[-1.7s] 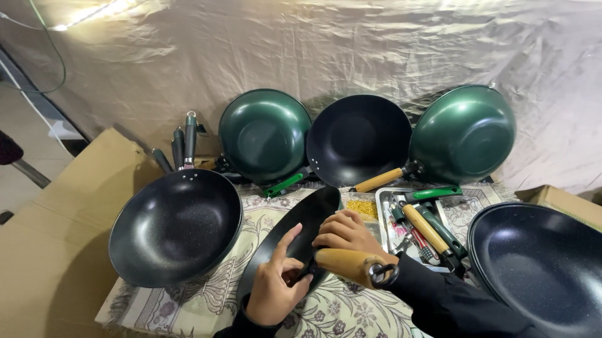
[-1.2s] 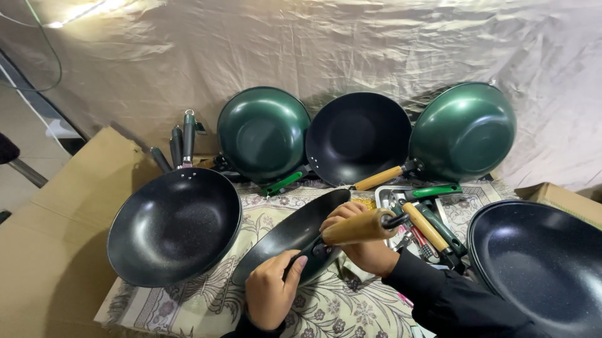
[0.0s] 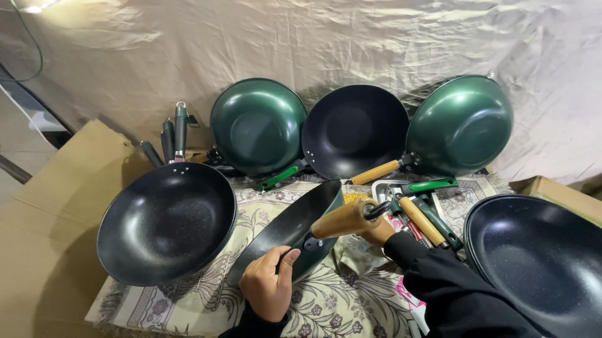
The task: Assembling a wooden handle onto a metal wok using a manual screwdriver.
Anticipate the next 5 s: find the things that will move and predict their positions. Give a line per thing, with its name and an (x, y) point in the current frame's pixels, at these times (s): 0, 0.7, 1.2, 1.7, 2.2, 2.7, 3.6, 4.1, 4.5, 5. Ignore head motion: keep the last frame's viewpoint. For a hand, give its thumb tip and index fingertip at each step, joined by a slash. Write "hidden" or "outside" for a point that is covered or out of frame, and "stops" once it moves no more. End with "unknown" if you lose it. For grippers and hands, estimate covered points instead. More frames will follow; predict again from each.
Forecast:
wok with wooden handle: (287, 233) (285, 234) (286, 235) (285, 238) (283, 240) stops
left hand: (295, 251)/(289, 252) (296, 255)/(288, 256) (295, 256)/(288, 257) (296, 256)/(288, 257) (302, 257)/(294, 259) (301, 256)/(294, 258) (302, 258)/(294, 259) (303, 259)/(295, 261) stops
right hand: (340, 188)/(339, 185) (313, 201)/(311, 192) (342, 226)/(336, 216) (361, 213)/(358, 208) (325, 210)/(323, 202) (314, 239)/(307, 240) (311, 241)/(305, 245) (313, 245)/(306, 248) stops

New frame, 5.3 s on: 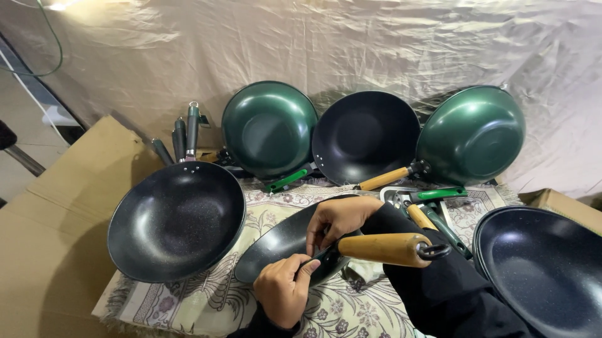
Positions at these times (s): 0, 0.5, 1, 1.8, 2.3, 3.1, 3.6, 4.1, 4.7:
wok with wooden handle: (290, 240) (289, 242) (290, 242) (291, 241) (299, 237) (302, 234) (298, 235) (295, 236) (291, 235)
left hand: (314, 262)/(307, 264) (316, 264)/(309, 268) (315, 266)/(309, 268) (310, 263)/(303, 266) (323, 265)/(318, 259) (322, 266)/(325, 257) (321, 266)/(320, 262) (318, 267)/(317, 260) (315, 266)/(315, 259)
right hand: (329, 248)/(311, 254) (329, 253)/(311, 252) (330, 251)/(307, 251) (352, 248)/(308, 241) (341, 250)/(315, 243) (352, 211)/(345, 172) (363, 218)/(345, 223) stops

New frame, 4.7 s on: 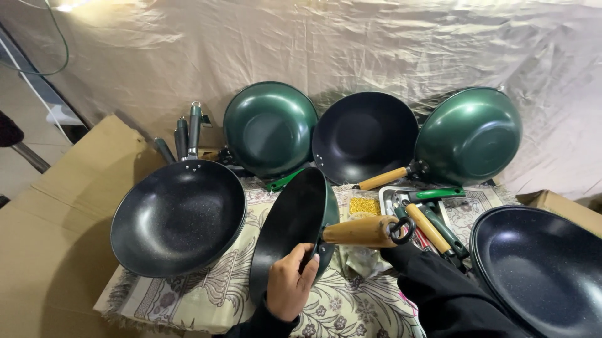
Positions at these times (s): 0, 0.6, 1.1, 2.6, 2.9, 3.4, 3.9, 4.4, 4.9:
right hand: (362, 215)/(346, 220) (359, 224)/(359, 219) (348, 230)/(352, 219) (339, 252)/(329, 243) (333, 256)/(329, 246) (331, 256)/(331, 245) (332, 254)/(328, 239) (330, 255)/(333, 244) (331, 257)/(330, 246)

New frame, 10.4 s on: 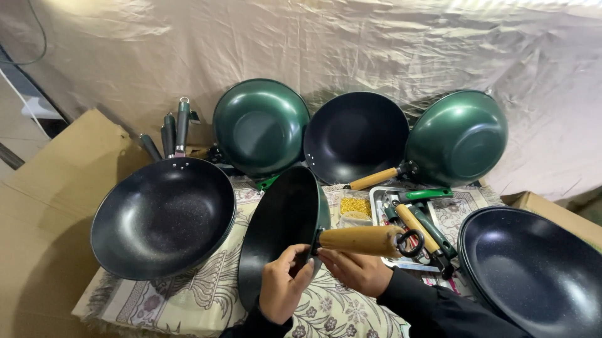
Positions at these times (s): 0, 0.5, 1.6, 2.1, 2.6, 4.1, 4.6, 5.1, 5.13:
wok with wooden handle: (282, 229) (283, 230) (282, 229) (282, 229) (284, 229) (297, 253) (296, 270) stops
left hand: (313, 263)/(309, 250) (313, 264)/(310, 251) (312, 265)/(308, 251) (311, 266)/(308, 252) (313, 264)/(312, 258) (365, 275)/(362, 251) (295, 209)/(293, 192) (276, 211)/(273, 202) (275, 211)/(273, 202)
right hand: (327, 261)/(323, 248) (330, 264)/(323, 249) (322, 262)/(321, 249) (329, 262)/(319, 250) (324, 259)/(323, 250) (360, 236)/(357, 225) (344, 227)/(342, 217) (332, 218)/(331, 211) (331, 217)/(330, 210)

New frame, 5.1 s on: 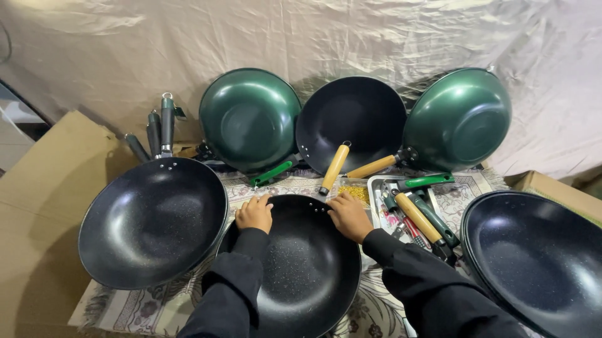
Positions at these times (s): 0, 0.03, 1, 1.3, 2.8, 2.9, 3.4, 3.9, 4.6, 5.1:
wok with wooden handle: (292, 265) (292, 264) (293, 266) (295, 266) (307, 266) (311, 264) (315, 262) (311, 258) stops
clear round plastic cup of screws: hidden hidden (356, 222) (354, 193) (307, 175) stops
left hand: (271, 206)/(269, 197) (271, 206)/(268, 197) (259, 211)/(257, 208) (259, 213)/(256, 208) (267, 212)/(264, 211) (269, 211)/(267, 211) (281, 212)/(274, 203) (353, 213)/(356, 205) (403, 232)/(402, 231) (404, 231)/(402, 225)
right hand: (328, 211)/(327, 204) (328, 211)/(327, 203) (355, 201)/(357, 199) (350, 199)/(353, 198) (357, 235)/(357, 218) (359, 231)/(360, 215) (367, 226)/(372, 212) (423, 208)/(420, 203) (415, 225)/(417, 224) (413, 228)/(415, 220)

